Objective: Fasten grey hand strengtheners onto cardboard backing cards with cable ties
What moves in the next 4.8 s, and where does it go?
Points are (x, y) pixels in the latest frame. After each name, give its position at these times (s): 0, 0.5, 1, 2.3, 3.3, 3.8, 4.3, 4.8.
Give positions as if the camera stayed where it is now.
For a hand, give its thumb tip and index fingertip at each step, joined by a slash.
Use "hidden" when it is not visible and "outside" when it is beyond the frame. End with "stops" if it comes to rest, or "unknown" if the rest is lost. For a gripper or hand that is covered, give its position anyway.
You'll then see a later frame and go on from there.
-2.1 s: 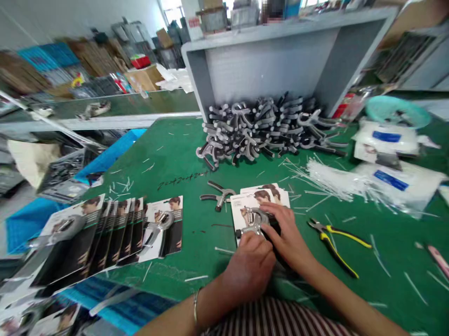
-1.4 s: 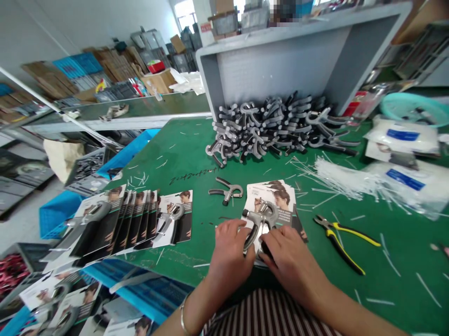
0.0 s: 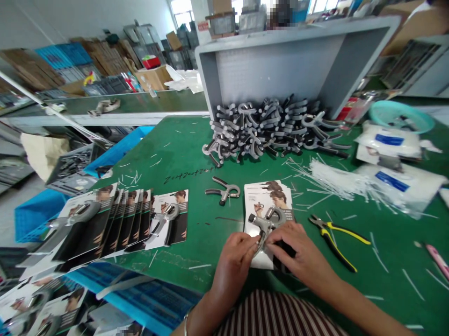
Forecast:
grey hand strengthener: (267, 229) (270, 230) (268, 230) (267, 229) (258, 226) (269, 220) (269, 217) (268, 215)
printed cardboard backing card: (265, 228) (268, 229) (267, 229) (268, 227) (257, 222) (267, 214) stops
yellow and black cutting pliers: (334, 235) (334, 235) (334, 235) (334, 235) (342, 230) (306, 249) (304, 237) (297, 232)
white cable tie: (260, 242) (263, 246) (263, 246) (257, 248) (243, 249) (259, 240) (259, 238) (256, 237)
left hand: (255, 247)/(263, 239) (260, 246)/(263, 247) (263, 250)/(264, 251) (257, 255)/(259, 242) (247, 226)/(237, 213) (258, 211)/(252, 202) stops
right hand: (271, 244)/(271, 247) (268, 250)/(269, 251) (269, 251)/(269, 255) (267, 256)/(264, 259) (353, 249)/(332, 245) (313, 258)/(289, 251) (307, 241)/(302, 249) (293, 236)/(293, 243)

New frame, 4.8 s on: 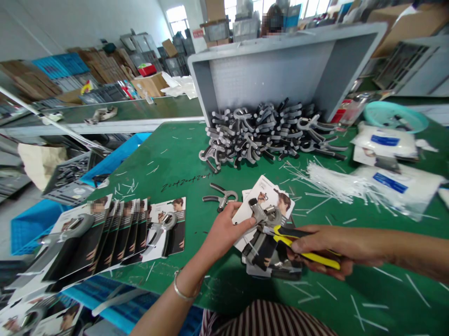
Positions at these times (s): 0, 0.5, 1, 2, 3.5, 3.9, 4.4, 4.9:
grey hand strengthener: (265, 224) (270, 231) (272, 234) (266, 239) (163, 228) stops
printed cardboard backing card: (263, 220) (268, 225) (271, 229) (269, 231) (167, 229) stops
yellow and black cutting pliers: (295, 242) (306, 256) (293, 259) (275, 263) (326, 237) stops
printed cardboard backing card: (289, 237) (289, 237) (289, 237) (289, 237) (272, 228) (270, 227) (253, 219) (241, 225)
white cable tie: (253, 248) (258, 257) (256, 258) hidden hidden hidden hidden hidden
white cable tie: hidden hidden hidden hidden hidden (310, 202) (296, 203) (253, 205)
left hand: (255, 220)/(248, 209) (262, 226)/(257, 213) (260, 224)/(258, 215) (251, 228)/(248, 218) (262, 218)/(248, 203) (262, 219)/(247, 204) (245, 216)/(235, 201) (222, 216)/(227, 212)
right hand: (290, 247)/(290, 253) (312, 270)/(299, 267) unknown

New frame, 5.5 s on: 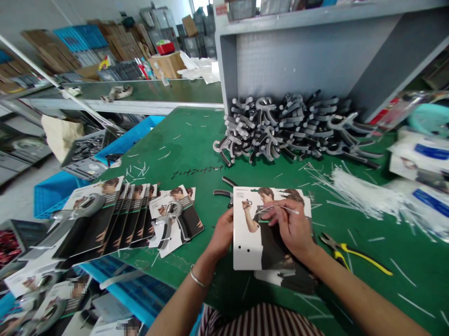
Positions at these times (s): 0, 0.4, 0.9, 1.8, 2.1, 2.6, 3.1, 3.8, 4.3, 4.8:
printed cardboard backing card: (261, 229) (253, 221) (265, 214) (256, 225) (256, 228) (263, 226) (269, 227) (266, 227) (266, 220) (268, 226)
white cable tie: (278, 209) (271, 204) (313, 178) (267, 215) (264, 217) (270, 213) (274, 210) (273, 212) (269, 218) hidden
left hand: (250, 219)/(247, 207) (238, 207)/(244, 207) (258, 205)/(254, 193) (245, 219)/(245, 222) (243, 240)/(244, 232) (251, 236)/(259, 231) (258, 240)/(263, 240) (253, 233)/(258, 236) unknown
right hand: (276, 208)/(270, 207) (270, 203)/(267, 202) (300, 186)/(295, 179) (260, 218)/(258, 220) (258, 219)/(256, 222) (271, 213)/(266, 213) (274, 210)/(269, 212) (275, 212)/(269, 213) (266, 223)/(263, 218) (269, 221)/(268, 224)

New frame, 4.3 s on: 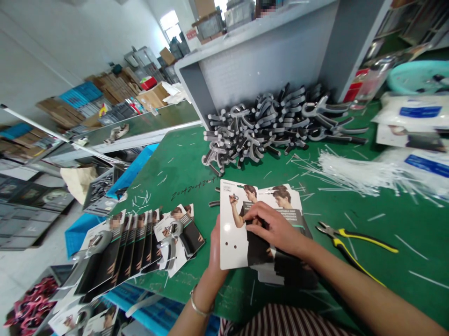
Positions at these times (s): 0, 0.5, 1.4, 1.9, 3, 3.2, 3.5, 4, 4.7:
printed cardboard backing card: (248, 224) (251, 229) (274, 234) (252, 228) (249, 232) (252, 231) (250, 233) (255, 222) (259, 230)
white cable tie: hidden hidden (311, 176) (318, 171) (245, 216) (244, 215) (244, 213) (255, 197) (253, 206)
right hand: (249, 226)/(245, 222) (249, 224)/(249, 227) (317, 182)/(313, 182) (319, 174)/(316, 172) (246, 212)/(243, 213) (244, 213)/(242, 214) (244, 213)/(241, 214) (254, 201)/(251, 200) (252, 207)/(249, 207)

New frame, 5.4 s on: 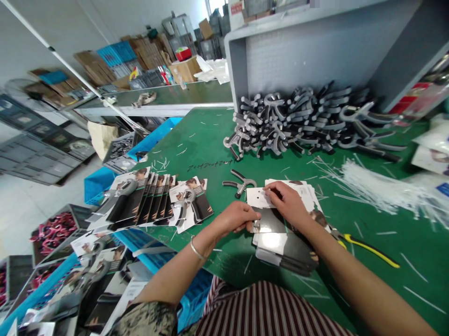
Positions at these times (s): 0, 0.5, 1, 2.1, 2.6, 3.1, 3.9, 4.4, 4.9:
yellow and black cutting pliers: (352, 242) (352, 242) (352, 242) (375, 263) (362, 254) (351, 246) (346, 244) stops
printed cardboard backing card: (276, 211) (276, 211) (281, 211) (284, 224) (222, 159) (205, 107) stops
printed cardboard backing card: (288, 236) (288, 236) (288, 236) (288, 236) (288, 236) (288, 236) (288, 236) (285, 224) (266, 213)
white cable tie: (270, 190) (270, 191) (290, 186) hidden hidden hidden (309, 209) (310, 198) (314, 191)
left hand: (265, 215)/(253, 226) (250, 218)/(258, 211) (250, 206)/(249, 199) (271, 209)/(267, 200) (207, 145)/(203, 148) (272, 165)/(269, 167) (298, 215)/(301, 214) (292, 208)/(292, 213) (255, 201)/(255, 201)
right hand: (269, 191)/(265, 191) (269, 191)/(264, 191) (307, 171)/(302, 171) (382, 249)/(370, 254) unknown

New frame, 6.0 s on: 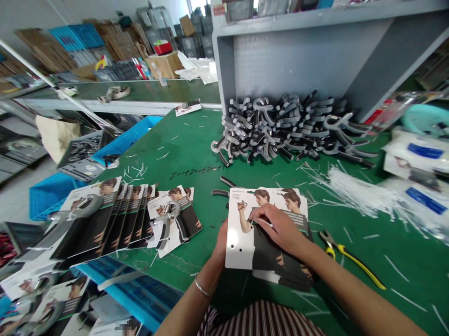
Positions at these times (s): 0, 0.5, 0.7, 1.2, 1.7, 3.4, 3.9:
printed cardboard backing card: (255, 229) (252, 225) (253, 224) (254, 226) (256, 229) (263, 235) (260, 237)
white cable tie: (264, 221) (282, 230) (285, 227) (282, 233) (273, 232) (269, 215) (267, 215)
right hand: (259, 219)/(255, 220) (272, 220)/(266, 216) (272, 217)/(266, 215) (270, 221)/(263, 220) (262, 223)/(257, 224) (271, 215)/(266, 216) (269, 216)/(266, 217)

